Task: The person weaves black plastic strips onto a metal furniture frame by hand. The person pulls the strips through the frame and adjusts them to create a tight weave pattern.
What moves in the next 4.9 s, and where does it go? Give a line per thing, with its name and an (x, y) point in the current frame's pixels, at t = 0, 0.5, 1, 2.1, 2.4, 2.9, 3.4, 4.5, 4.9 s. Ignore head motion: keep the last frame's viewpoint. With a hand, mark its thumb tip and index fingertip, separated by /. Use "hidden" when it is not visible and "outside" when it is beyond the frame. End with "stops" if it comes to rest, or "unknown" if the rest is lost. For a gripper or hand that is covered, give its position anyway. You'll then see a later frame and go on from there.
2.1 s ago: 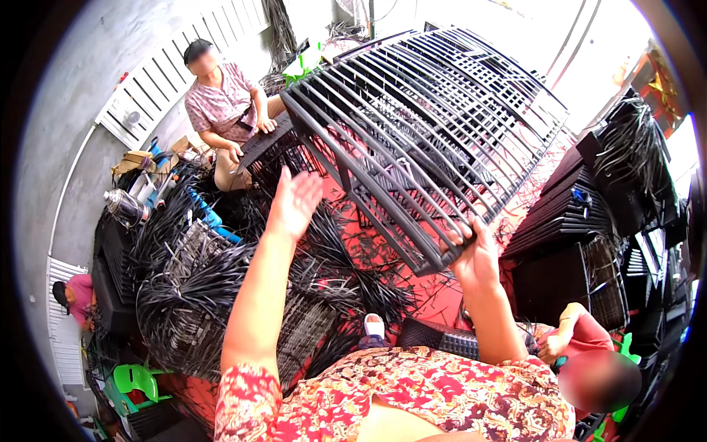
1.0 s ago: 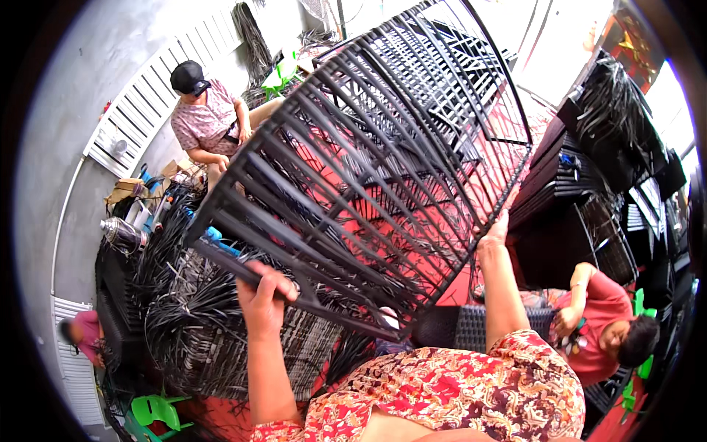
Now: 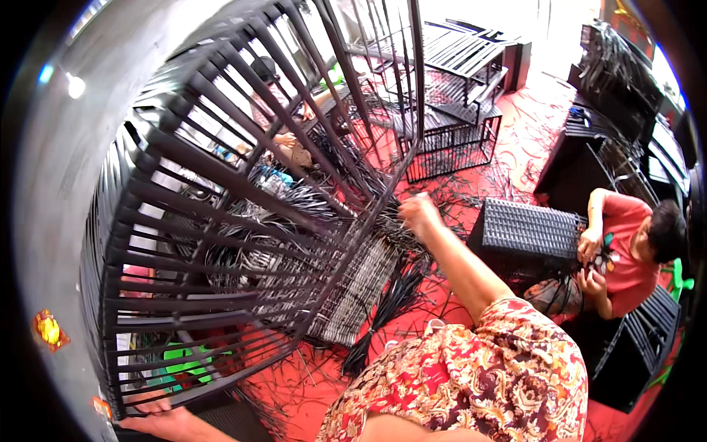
black metal furniture frame wrapped with plastic strips: (249, 215) (267, 354) (364, 343) (493, 331) (472, 330) (464, 341) (459, 361) (441, 338) (445, 337)
left hand: (122, 415)/(141, 404) (114, 424)/(133, 421) (177, 347)/(190, 336) (405, 292)/(410, 295) (383, 304)/(388, 306) (373, 306)/(376, 311) (373, 389)/(366, 391) (367, 433)/(367, 428) (360, 435)/(367, 428)
right hand: (419, 190)/(406, 203) (411, 275)/(402, 280) (507, 308)/(497, 306) (603, 381)/(600, 382) (592, 376)/(585, 380) (565, 400)/(557, 404) (545, 413)/(538, 417) (494, 352)/(512, 333) (482, 350)/(499, 331)

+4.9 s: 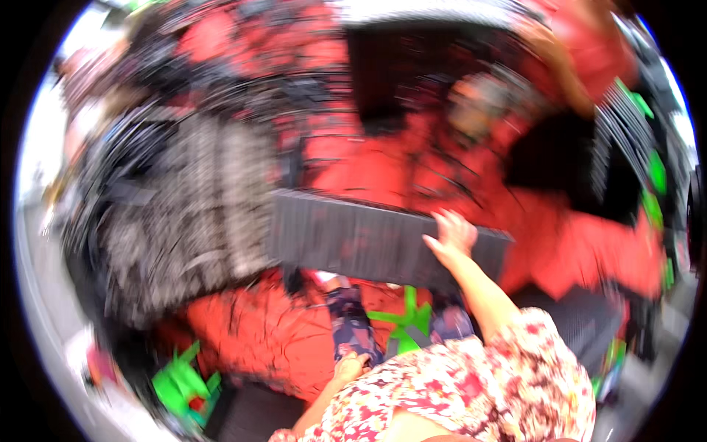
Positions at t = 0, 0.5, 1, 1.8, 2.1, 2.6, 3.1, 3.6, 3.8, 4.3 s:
black metal furniture frame wrapped with plastic strips: (381, 241) (366, 237) (365, 230) (371, 240) (366, 244) (348, 247) (331, 246) (326, 252) stops
left hand: (368, 369)/(367, 358) (368, 359)/(362, 357) (368, 361)/(368, 365) (275, 227)/(263, 220) (273, 225)/(264, 222) (273, 232)/(263, 225) (277, 245)/(266, 233) (279, 252)/(266, 232) (280, 254)/(266, 233) (280, 263)/(267, 240)
right hand: (428, 241)/(437, 215) (414, 230)/(424, 205) (418, 231)/(428, 204) (376, 215)/(378, 206) (374, 218)/(376, 210) (317, 126)/(317, 119) (297, 101)/(298, 88) (295, 113)/(295, 107) (290, 112)/(292, 109) (291, 107)/(273, 105)

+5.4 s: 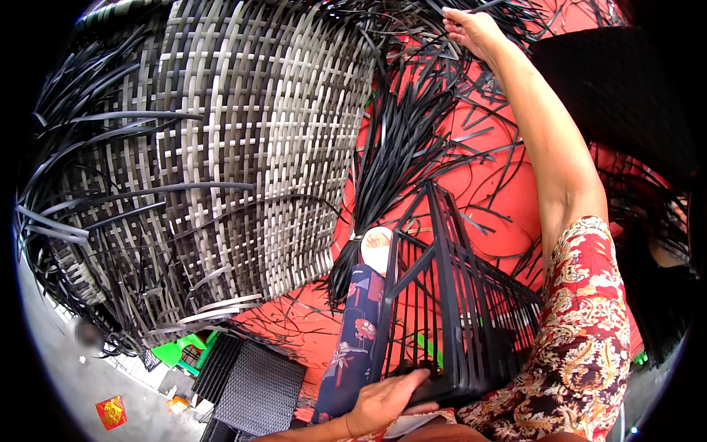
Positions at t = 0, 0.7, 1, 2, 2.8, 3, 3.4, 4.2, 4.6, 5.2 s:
black metal furniture frame wrapped with plastic strips: (458, 309) (499, 352) (527, 390) (571, 432) stops
long black plastic strip: (440, 10) (556, 151) (604, 340) hidden (546, 418) (570, 439) (606, 422) (592, 383) (632, 391) (638, 388)
small green plastic stool: (431, 351) (431, 351) (431, 351) (431, 351) (431, 351) (431, 351) (431, 351) (446, 413) (440, 424) (442, 416)
left hand: (431, 402)/(425, 367) (419, 366)/(399, 345) (490, 422)/(469, 400) unknown
right hand: (444, 10)/(440, 16) (592, 254)/(589, 263) (582, 433)/(579, 435) unknown

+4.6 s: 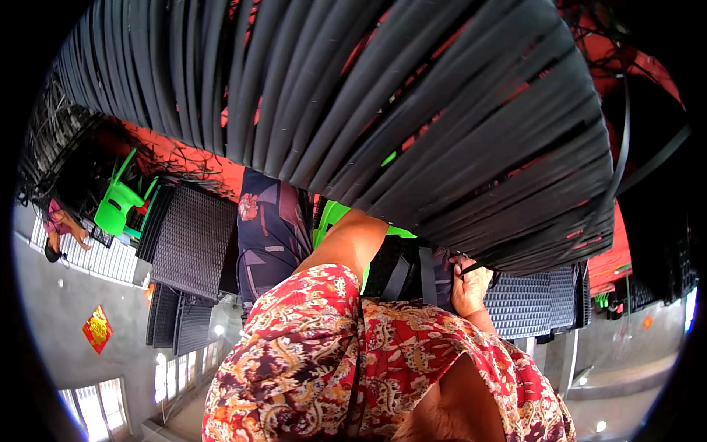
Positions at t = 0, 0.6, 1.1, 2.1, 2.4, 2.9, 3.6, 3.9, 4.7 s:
long black plastic strip: (613, 193) (621, 198) (598, 201) (519, 192) (474, 222) (439, 235) (419, 277) (448, 283) (447, 256)
small green plastic stool: (353, 234) (354, 224) (351, 236) (402, 146) hidden hidden hidden hidden hidden
left hand: (401, 191)/(397, 167) (378, 166)/(367, 146) (408, 178)/(405, 159) (382, 145)/(384, 129) (457, 284)/(493, 255) (405, 230)/(451, 252) (440, 251)/(422, 272) (420, 276)/(453, 258) (435, 254)/(453, 244)
right hand: (462, 267)/(457, 261) (473, 266)/(468, 263) (497, 271)/(501, 254) (462, 264)/(468, 261) (461, 277)/(469, 275) (470, 260)/(482, 258) (412, 304)/(428, 294) (429, 294)/(423, 287) (445, 260)/(458, 270)

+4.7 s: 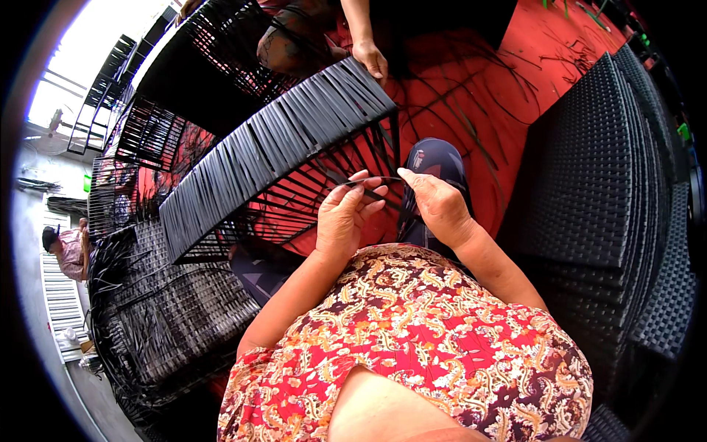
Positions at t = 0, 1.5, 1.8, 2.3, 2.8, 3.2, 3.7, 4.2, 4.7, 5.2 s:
long black plastic strip: (381, 179) (381, 207) (388, 187) (394, 169) (391, 181) (426, 122) (408, 110) (391, 108) (393, 117) (369, 110)
left hand: (358, 186)/(365, 173) (388, 210)/(396, 204) (397, 194)/(399, 187) (387, 163)/(390, 172) (397, 191)/(394, 193) (369, 104)/(367, 105) (373, 99)/(363, 100) (376, 102)/(379, 101) (389, 122)/(381, 127) (366, 107)/(361, 111)
right hand: (418, 188)/(405, 169) (403, 212)/(403, 219) (411, 196)/(410, 203) (412, 176)/(409, 181) (407, 185)/(405, 191) (446, 135)/(445, 139) (432, 124)/(427, 123) (402, 115)/(403, 117) (397, 116)/(401, 118) (377, 115)/(368, 107)

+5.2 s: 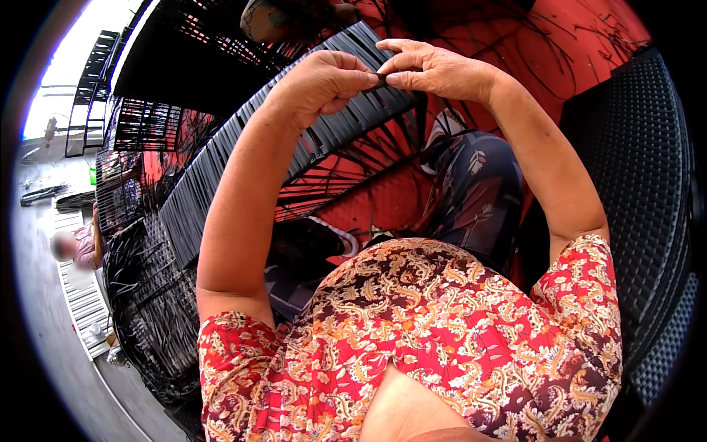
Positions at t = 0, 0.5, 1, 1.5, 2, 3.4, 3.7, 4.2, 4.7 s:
long black plastic strip: (382, 78) (387, 46) (390, 45) (386, 44) (380, 46) (365, 93) (367, 96) (343, 101) (356, 72)
left hand: (378, 76)/(372, 81) (368, 88)/(361, 82) (346, 96)/(344, 85) (352, 91)/(339, 93) (337, 81)/(306, 68) (357, 97)/(356, 85) (361, 104)/(355, 95) (341, 109)/(338, 106) (320, 107)/(314, 109)
right hand: (392, 83)/(380, 74) (406, 46)/(404, 60) (408, 45)/(399, 49) (404, 43)/(386, 35) (397, 44)/(379, 41) (374, 89)/(378, 89) (372, 91)/(375, 86) (350, 103)/(341, 91) (371, 65)/(353, 68)

